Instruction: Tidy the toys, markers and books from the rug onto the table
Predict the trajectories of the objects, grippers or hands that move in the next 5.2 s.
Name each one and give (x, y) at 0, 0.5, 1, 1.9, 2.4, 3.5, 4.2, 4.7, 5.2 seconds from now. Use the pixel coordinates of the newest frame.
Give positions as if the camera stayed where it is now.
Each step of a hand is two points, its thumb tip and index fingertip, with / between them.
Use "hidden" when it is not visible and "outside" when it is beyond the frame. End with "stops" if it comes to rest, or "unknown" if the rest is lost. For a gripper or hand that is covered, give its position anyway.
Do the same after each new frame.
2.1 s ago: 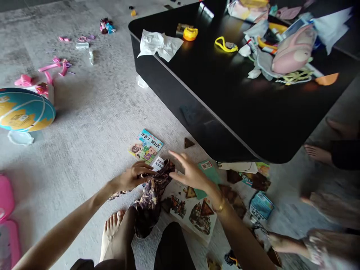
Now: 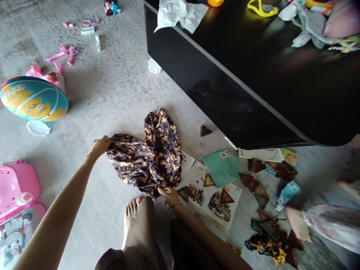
dark floral pants: (147, 157) (145, 160) (153, 163) (145, 163) (143, 164) (140, 167) (154, 167) (196, 165) (180, 168)
left hand: (110, 141)/(109, 141) (112, 141)/(110, 138) (164, 119)/(171, 115) (99, 164)/(101, 163) (103, 161)/(101, 163) (110, 164)/(108, 165) (107, 162)/(113, 159) (129, 157)/(134, 149) (139, 159)/(139, 158)
right hand: (157, 186)/(162, 194) (166, 195)/(167, 198) (181, 178)/(185, 176) (186, 178)/(189, 173) (179, 171)/(182, 174) (173, 178)/(181, 169) (195, 173)/(193, 165) unknown

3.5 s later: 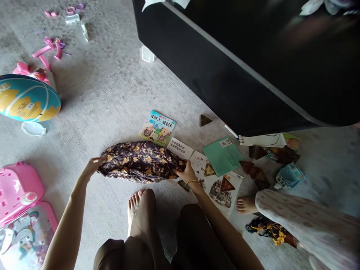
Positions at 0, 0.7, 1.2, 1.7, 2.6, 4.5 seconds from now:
dark floral pants: (141, 161) (151, 160) (177, 153) (177, 158) (149, 158) (109, 206)
left hand: (110, 160)/(109, 161) (105, 158)/(112, 154) (126, 151)/(132, 144) (138, 153)/(138, 152) (137, 160)/(139, 155) (120, 163)/(110, 154)
right hand: (174, 169)/(182, 161) (195, 164)/(193, 156) unknown

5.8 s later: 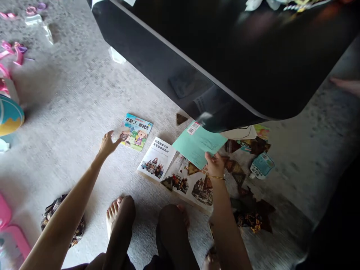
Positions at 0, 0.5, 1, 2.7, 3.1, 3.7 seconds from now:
green booklet: (174, 147) (138, 141) (116, 145) hidden (102, 163) (102, 163)
blue cartoon picture book: (135, 132) (125, 126) (122, 163) hidden (101, 143) (101, 143)
white building-block manual: (174, 174) (174, 174) (173, 174) (97, 175) (127, 179) (154, 175)
left hand: (119, 141)/(112, 133) (123, 140)/(121, 141) (104, 151)/(103, 157) (57, 189)/(66, 185) (118, 179)/(123, 179) (143, 179)/(140, 168)

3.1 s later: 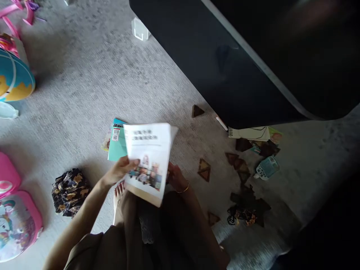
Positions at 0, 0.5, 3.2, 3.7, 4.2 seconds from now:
white building-block manual: (147, 161) (168, 162) (152, 155) (136, 143) (138, 140)
left hand: (138, 160)/(140, 161) (155, 164)/(152, 154) (135, 190)/(133, 180) (107, 136)/(106, 132) (119, 141)/(119, 137)
right hand: (176, 164)/(159, 159) (184, 165)/(184, 166) (158, 154)/(154, 153) (141, 146)/(143, 148) (144, 146)/(148, 141)

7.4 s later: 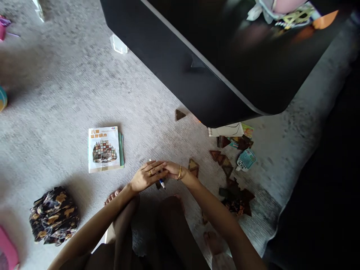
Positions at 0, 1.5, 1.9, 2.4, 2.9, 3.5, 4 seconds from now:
white and blue marker: (161, 182) (161, 166) (155, 166) (145, 163) (144, 156) (152, 158) (145, 150)
yellow pyramid toy: hidden hidden hidden (197, 121) (187, 123) (147, 159) (147, 159)
dark brown triangle tile: (179, 115) (179, 115) (179, 115) (179, 115) (179, 115) (178, 116) (168, 155)
left hand: (159, 177)/(168, 172) (155, 171)/(160, 165) (152, 169)/(154, 167) (145, 167)/(147, 167) (145, 164)/(147, 166) (144, 164)/(145, 167) (136, 156)/(136, 155)
right hand: (153, 163)/(151, 167) (160, 168)/(160, 164) (179, 156)/(178, 155) (196, 121)/(194, 121) (187, 127)/(190, 120) (174, 120)/(181, 111) (164, 161)/(169, 149)

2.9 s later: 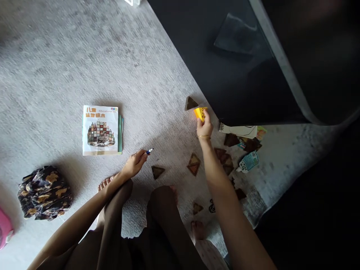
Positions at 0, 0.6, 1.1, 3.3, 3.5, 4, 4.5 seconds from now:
white and blue marker: (149, 151) (146, 152) (135, 137) (78, 91) (83, 72) (88, 73) (84, 71)
yellow pyramid toy: (200, 114) (150, 148) stops
dark brown triangle tile: (191, 103) (191, 104) (171, 147) (180, 147) stops
left hand: (147, 155)/(148, 157) (145, 155)/(146, 158) (137, 145)/(137, 143) (76, 92)/(77, 91) (79, 72)/(80, 76) (81, 70)/(82, 76) (80, 68)/(80, 72)
right hand: (198, 119)/(204, 111) (185, 108)/(195, 98) (167, 152)/(174, 141) (185, 109)/(179, 106) (150, 45)/(158, 35) unknown

